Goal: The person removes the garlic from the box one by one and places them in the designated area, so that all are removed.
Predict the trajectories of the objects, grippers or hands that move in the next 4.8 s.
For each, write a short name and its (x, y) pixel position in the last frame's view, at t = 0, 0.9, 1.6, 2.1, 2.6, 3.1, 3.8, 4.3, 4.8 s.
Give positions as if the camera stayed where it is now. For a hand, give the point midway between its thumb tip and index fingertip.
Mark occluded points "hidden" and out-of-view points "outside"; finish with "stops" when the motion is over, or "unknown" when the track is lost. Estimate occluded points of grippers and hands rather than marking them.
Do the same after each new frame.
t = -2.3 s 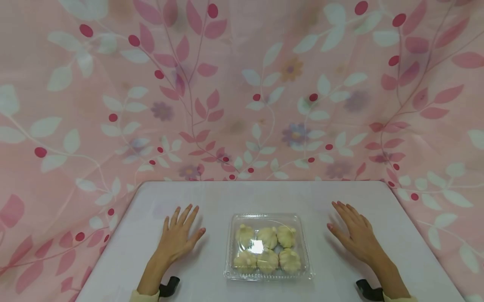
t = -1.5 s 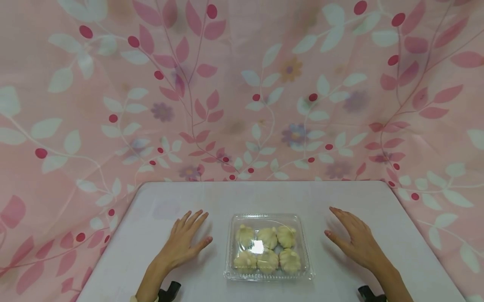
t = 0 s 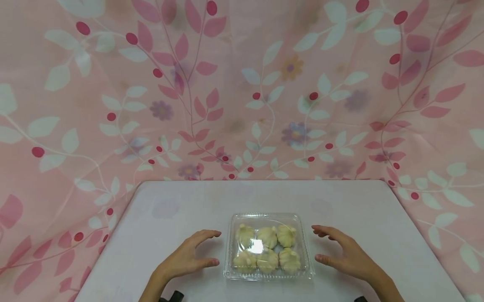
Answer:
left hand: (218, 249) (220, 261) (222, 266) stops
right hand: (313, 243) (311, 260) (309, 264) stops

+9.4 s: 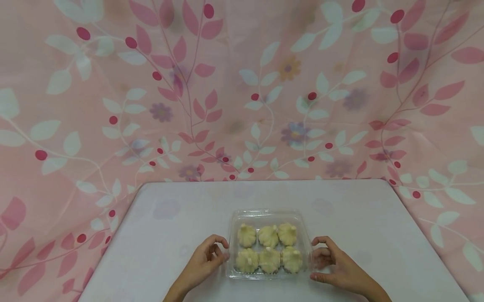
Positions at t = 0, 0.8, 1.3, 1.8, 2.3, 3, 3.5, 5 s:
clear plastic clamshell box: (268, 243) (269, 240) (269, 236) (268, 231) (267, 226) (266, 223) (266, 224) (266, 230)
left hand: (227, 252) (222, 226) (222, 212) (222, 199) (224, 189) (225, 188) (227, 193) (230, 205)

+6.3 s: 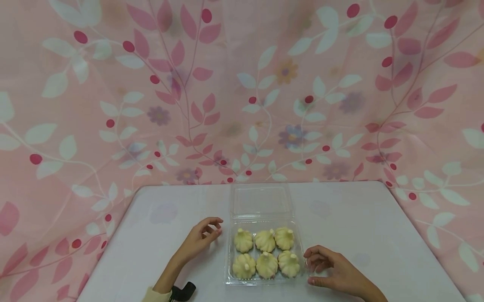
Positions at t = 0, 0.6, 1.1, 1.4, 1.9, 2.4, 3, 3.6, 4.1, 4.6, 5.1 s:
left hand: (219, 228) (220, 251) (222, 261) (223, 264) stops
right hand: (306, 269) (307, 269) (306, 269) (306, 269) (307, 269) (308, 261) (297, 258) (293, 260) (292, 261) (294, 260) (297, 254)

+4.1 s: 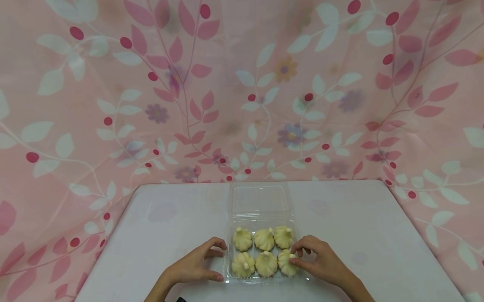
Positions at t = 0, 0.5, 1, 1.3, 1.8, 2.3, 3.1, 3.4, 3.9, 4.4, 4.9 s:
garlic bulb: (288, 263) (288, 262) (291, 258) (295, 251) (301, 238) (308, 226) (310, 224) (309, 227) stops
right hand: (291, 260) (293, 258) (297, 253) (302, 247) (310, 233) (317, 221) (316, 217) (314, 219) (310, 222) stops

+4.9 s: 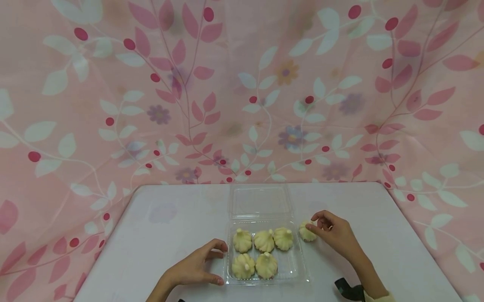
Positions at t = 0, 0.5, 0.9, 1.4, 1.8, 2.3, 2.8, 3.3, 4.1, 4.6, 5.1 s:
garlic bulb: (266, 266) (266, 266) (266, 266) (266, 266) (266, 266) (266, 266) (266, 266) (267, 266) (273, 259) (280, 252) (291, 240)
right hand: (310, 226) (298, 235) (289, 243) (279, 249) (270, 255) (265, 259) (264, 259) (266, 260) (273, 255) (282, 249) (298, 236)

